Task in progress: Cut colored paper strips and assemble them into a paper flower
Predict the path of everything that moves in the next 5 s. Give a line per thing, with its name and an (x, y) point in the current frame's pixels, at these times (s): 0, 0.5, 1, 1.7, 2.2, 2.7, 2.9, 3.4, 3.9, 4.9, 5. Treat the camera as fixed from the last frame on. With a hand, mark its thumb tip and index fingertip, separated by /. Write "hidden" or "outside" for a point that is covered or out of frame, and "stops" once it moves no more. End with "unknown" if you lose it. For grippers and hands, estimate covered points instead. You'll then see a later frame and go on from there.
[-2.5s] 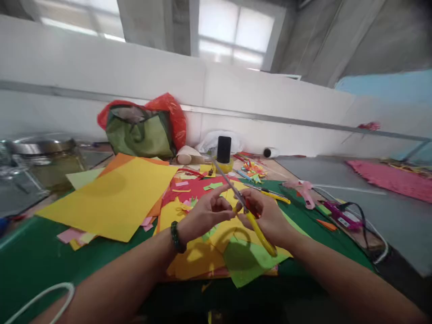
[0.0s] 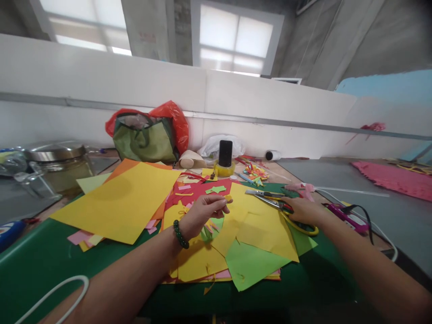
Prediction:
small yellow paper piece: (229, 199) (230, 197) (240, 196) (235, 195) stops
right hand: (293, 214)/(279, 202) (227, 199)/(226, 192) (230, 201)/(229, 196) (229, 201)/(227, 195) (231, 199)/(228, 197) (227, 203)/(229, 197) (227, 202)/(229, 194) (228, 200)/(228, 191) (227, 199)/(232, 193) (227, 200)/(229, 193) (227, 200)/(228, 192)

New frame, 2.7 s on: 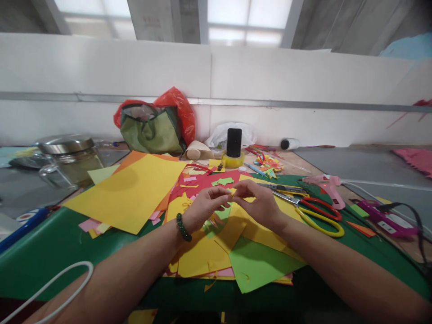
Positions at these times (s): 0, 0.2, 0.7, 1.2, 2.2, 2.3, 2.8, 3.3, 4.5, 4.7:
small yellow paper piece: (232, 193) (232, 192) (234, 197) (233, 190) (233, 193) (233, 193) (232, 193) (233, 191) (257, 199) (270, 224)
left hand: (236, 196)/(232, 198) (236, 197)/(231, 200) (236, 199)/(234, 203) (233, 197)/(234, 198) (237, 199)/(237, 194) (237, 199)/(237, 194) (232, 193)/(229, 195) (235, 196)/(228, 198) (224, 178)/(220, 186) (222, 180)/(216, 181)
right hand: (231, 197)/(233, 190) (230, 195)/(234, 187) (232, 194)/(233, 184) (230, 193)/(237, 185) (231, 193)/(234, 185) (231, 194)/(233, 185) (234, 194)/(235, 184) (230, 196)/(234, 183) (252, 195)/(250, 183) (265, 212)/(258, 201)

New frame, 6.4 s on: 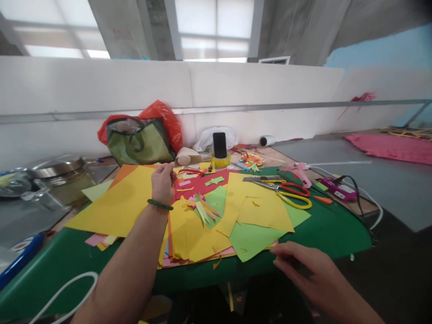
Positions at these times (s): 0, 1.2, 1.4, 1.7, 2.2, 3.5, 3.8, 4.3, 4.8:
light green paper sheet: (251, 239) (251, 239) (251, 239) (251, 239) (251, 239) (251, 239) (251, 239) (251, 239) (244, 229)
left hand: (176, 162)/(169, 168) (178, 159)/(184, 173) (190, 167)/(188, 171) (207, 179)/(204, 179) (171, 152)/(176, 159) (240, 313)/(239, 274) (200, 276)/(203, 259) (184, 265)/(178, 230) (194, 258)/(196, 238)
right hand: (278, 261)/(270, 262) (267, 272)/(266, 261) (273, 275)/(268, 264) (273, 275)/(268, 264) (270, 301)/(272, 310) (266, 307)/(250, 275) (265, 315)/(254, 306) (255, 252)/(252, 236) (260, 231)/(257, 231)

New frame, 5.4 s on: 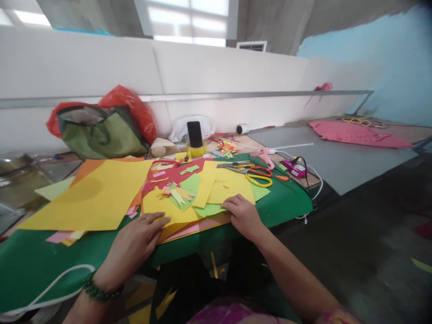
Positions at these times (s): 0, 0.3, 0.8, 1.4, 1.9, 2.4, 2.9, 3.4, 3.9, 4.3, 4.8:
light green paper sheet: (211, 209) (207, 208) (203, 193) (207, 210) (205, 216) stops
long red paper strip: hidden hidden hidden hidden hidden (136, 192) (131, 178) (129, 172) (174, 198) (178, 211) (184, 214)
left hand: (160, 228)/(170, 221) (155, 228)/(167, 221) (176, 230)/(175, 221) (169, 237)/(172, 234) (145, 201)/(146, 194) (136, 188)/(137, 192) (130, 179)/(127, 182) (129, 168)/(133, 160) (180, 207)/(182, 195) (192, 218)/(188, 213) (205, 223)/(200, 220)
right hand: (233, 211)/(220, 209) (224, 207)/(217, 209) (223, 195)/(222, 196) (225, 211)/(220, 212) (217, 221)/(216, 219) (217, 221)/(214, 218) (217, 222)/(215, 218) (217, 216)/(214, 209) (195, 220)/(186, 223) (202, 226)/(202, 229) (205, 223)/(210, 224)

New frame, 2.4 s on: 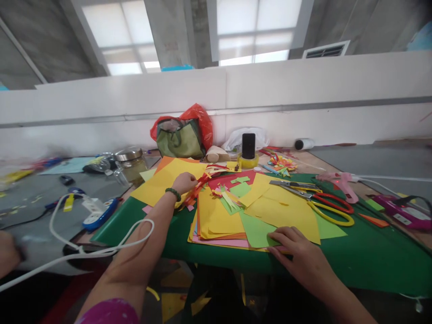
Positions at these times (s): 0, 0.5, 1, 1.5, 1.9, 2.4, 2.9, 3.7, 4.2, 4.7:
long red paper strip: (196, 187) (195, 175) (200, 171) (240, 205) (241, 218) (244, 223) (246, 224) (252, 234) (253, 235) (247, 236)
left hand: (197, 184)/(196, 187) (194, 176)/(191, 177) (201, 167)/(204, 162) (246, 215)/(246, 203) (257, 231)/(248, 224) (267, 241)/(259, 235) (271, 244)/(265, 234) (280, 248)/(274, 241) (275, 246)/(273, 239) (277, 253)/(259, 223)
right hand: (272, 242)/(268, 238) (272, 243)/(268, 238) (280, 238)/(275, 229) (259, 234)/(250, 234) (265, 243)/(263, 245) (268, 241)/(270, 244) (271, 243)/(277, 234) (287, 247)/(289, 233) (288, 267)/(288, 269) (290, 259)/(292, 261)

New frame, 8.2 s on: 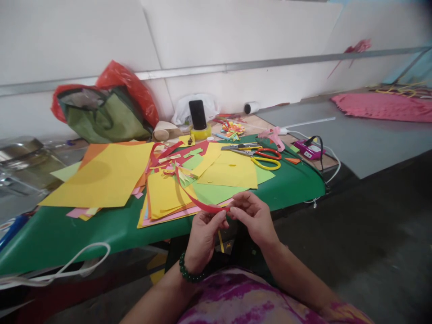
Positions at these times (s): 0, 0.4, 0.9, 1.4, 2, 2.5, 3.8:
scissors with yellow and red handles: (252, 155) (252, 155) (252, 155) (252, 155) (252, 155) (252, 155) (322, 168)
long red paper strip: (202, 204) (201, 207) (203, 209) (201, 205) (205, 190) (202, 190) hidden
left hand: (229, 210)/(228, 211) (227, 211)/(225, 212) (227, 212)/(228, 215) (233, 215)/(230, 218) (233, 213)/(229, 218) (227, 214)/(225, 220) unknown
right hand: (230, 208)/(234, 201) (228, 209)/(235, 204) (236, 207)/(239, 200) (231, 214)/(235, 202) (230, 210)/(240, 210) (226, 213)/(235, 214) (318, 176)/(306, 161)

